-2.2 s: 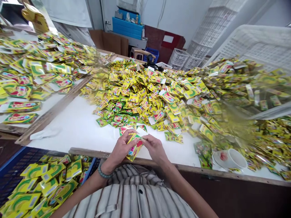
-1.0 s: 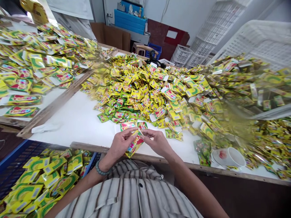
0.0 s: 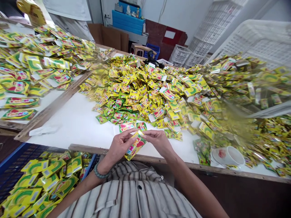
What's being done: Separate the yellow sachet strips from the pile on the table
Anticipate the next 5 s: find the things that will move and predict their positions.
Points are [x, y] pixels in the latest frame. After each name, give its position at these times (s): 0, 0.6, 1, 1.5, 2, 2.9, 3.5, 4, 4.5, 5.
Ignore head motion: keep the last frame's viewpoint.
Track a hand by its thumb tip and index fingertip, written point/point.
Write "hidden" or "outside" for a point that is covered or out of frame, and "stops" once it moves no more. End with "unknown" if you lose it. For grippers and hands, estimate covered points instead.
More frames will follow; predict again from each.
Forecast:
yellow watermelon-print carton: [135, 147] [134, 147] [132, 147] [134, 145] [133, 143] [132, 140] [132, 146] [132, 149] [120, 150] hidden
left hand: [137, 138]/[139, 131] [135, 135]/[136, 128] [134, 134]/[133, 127] [133, 135]/[135, 127] [131, 135]/[132, 128] [130, 137]/[131, 129] [132, 135]/[132, 129] [134, 137]/[134, 133] [122, 139]/[121, 132] [102, 133]/[101, 131]
right hand: [141, 137]/[140, 134] [140, 141]/[137, 132] [137, 142]/[135, 133] [145, 134]/[142, 134] [142, 132]/[144, 137] [142, 131]/[144, 135] [142, 135]/[141, 136] [142, 144]/[141, 145] [129, 143]/[125, 138] [160, 126]/[157, 122]

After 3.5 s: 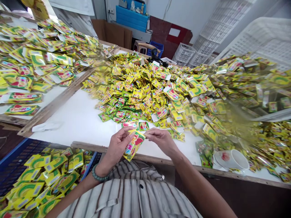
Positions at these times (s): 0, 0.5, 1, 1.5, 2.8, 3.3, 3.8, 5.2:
yellow watermelon-print carton: [134, 146] [134, 149] [122, 149] hidden hidden hidden hidden hidden
yellow watermelon-print carton: [129, 125] [129, 125] [129, 125] [129, 125] hidden hidden [135, 132] [126, 135]
small yellow sachet: hidden hidden hidden hidden hidden hidden [154, 128] [137, 134]
left hand: [135, 134]/[135, 129] [137, 137]/[137, 132] [124, 138]/[123, 131] [104, 132]/[103, 129] unknown
right hand: [145, 135]/[144, 136] [145, 143]/[143, 145] [131, 142]/[127, 137] [162, 126]/[159, 122] unknown

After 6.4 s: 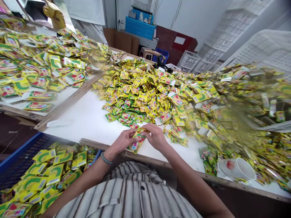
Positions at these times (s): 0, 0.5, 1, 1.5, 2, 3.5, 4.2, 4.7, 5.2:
small green sachet: [152, 128] [152, 128] [152, 128] [152, 128] [152, 128] [152, 127] [143, 138] [140, 138] [139, 138]
small yellow sachet: hidden hidden hidden hidden hidden hidden [168, 131] [150, 137] [147, 135]
left hand: [143, 140]/[143, 135] [142, 141]/[143, 136] [139, 140]/[137, 135] [136, 140]/[135, 134] [138, 140]/[132, 132] unknown
right hand: [143, 132]/[140, 130] [141, 133]/[139, 135] [140, 135]/[138, 134] [141, 138]/[139, 136] [138, 137]/[137, 137] [151, 132]/[149, 128] [163, 137]/[160, 131] [150, 135]/[150, 134] [142, 138]/[145, 144]

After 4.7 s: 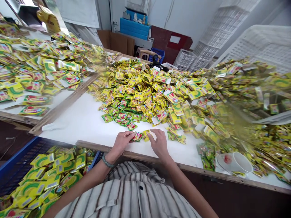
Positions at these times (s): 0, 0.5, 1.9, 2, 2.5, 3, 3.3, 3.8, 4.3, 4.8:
yellow watermelon-print carton: hidden hidden hidden hidden hidden hidden [178, 117] [134, 128] [139, 143] [138, 143]
small yellow sachet: [147, 135] [144, 133] [146, 135] [147, 135] [145, 135] [145, 136] [145, 137] [146, 139] [144, 131] [142, 131]
left hand: [138, 132]/[137, 135] [137, 130]/[136, 135] [136, 132]/[134, 132] [136, 132]/[133, 131] [142, 135]/[136, 133] [142, 132]/[137, 133] [141, 131]/[137, 133] [140, 132]/[135, 127] [141, 146]/[140, 138] [140, 147]/[140, 137]
right hand: [147, 133]/[147, 132] [138, 136]/[142, 142] [146, 134]/[150, 133] [146, 135]/[151, 134] [141, 134]/[143, 132] [177, 119]/[176, 121] [174, 117]/[176, 119] [142, 138]/[141, 136] [143, 134]/[142, 131] [143, 131]/[140, 128]

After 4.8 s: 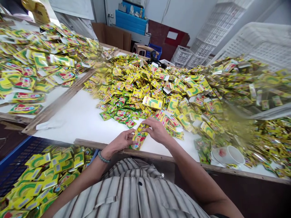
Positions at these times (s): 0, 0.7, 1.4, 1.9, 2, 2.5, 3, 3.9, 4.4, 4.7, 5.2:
yellow watermelon-print carton: [138, 140] [137, 142] [137, 140] [136, 141] [137, 138] [137, 140] [138, 140] [133, 139] hidden hidden hidden
yellow watermelon-print carton: hidden hidden hidden hidden hidden hidden [163, 121] [163, 121] [161, 123] [127, 135] [123, 133]
yellow carton with white flap: [153, 103] [153, 103] [153, 103] [153, 103] [153, 103] [153, 103] [153, 103] [153, 103] [153, 103] [153, 103] [151, 109]
left hand: [140, 144]/[140, 135] [139, 144]/[140, 137] [140, 142]/[139, 136] [140, 137]/[137, 132] [139, 136]/[133, 129] [139, 137]/[136, 131] [139, 137]/[133, 129] [137, 134]/[135, 129] unknown
right hand: [143, 128]/[140, 126] [145, 131]/[142, 129] [138, 131]/[138, 133] [139, 133]/[138, 127] [144, 130]/[144, 126] [142, 132]/[141, 128] [139, 131]/[140, 132] [139, 130]/[139, 128] [159, 125]/[166, 114] [137, 130]/[137, 117] [146, 117]/[145, 115]

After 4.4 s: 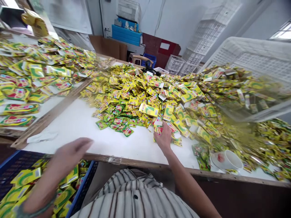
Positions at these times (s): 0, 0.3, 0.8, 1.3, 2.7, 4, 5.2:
yellow watermelon-print carton: [158, 130] [123, 144] [119, 143] [120, 147] stops
yellow carton with white flap: [149, 110] [149, 110] [147, 116] [143, 124] stops
right hand: [156, 131]/[162, 121] [134, 138]/[134, 125] [143, 124]/[142, 122] [129, 129]/[130, 131] [125, 132]/[125, 133] [126, 136]/[124, 133] [125, 139]/[125, 139]

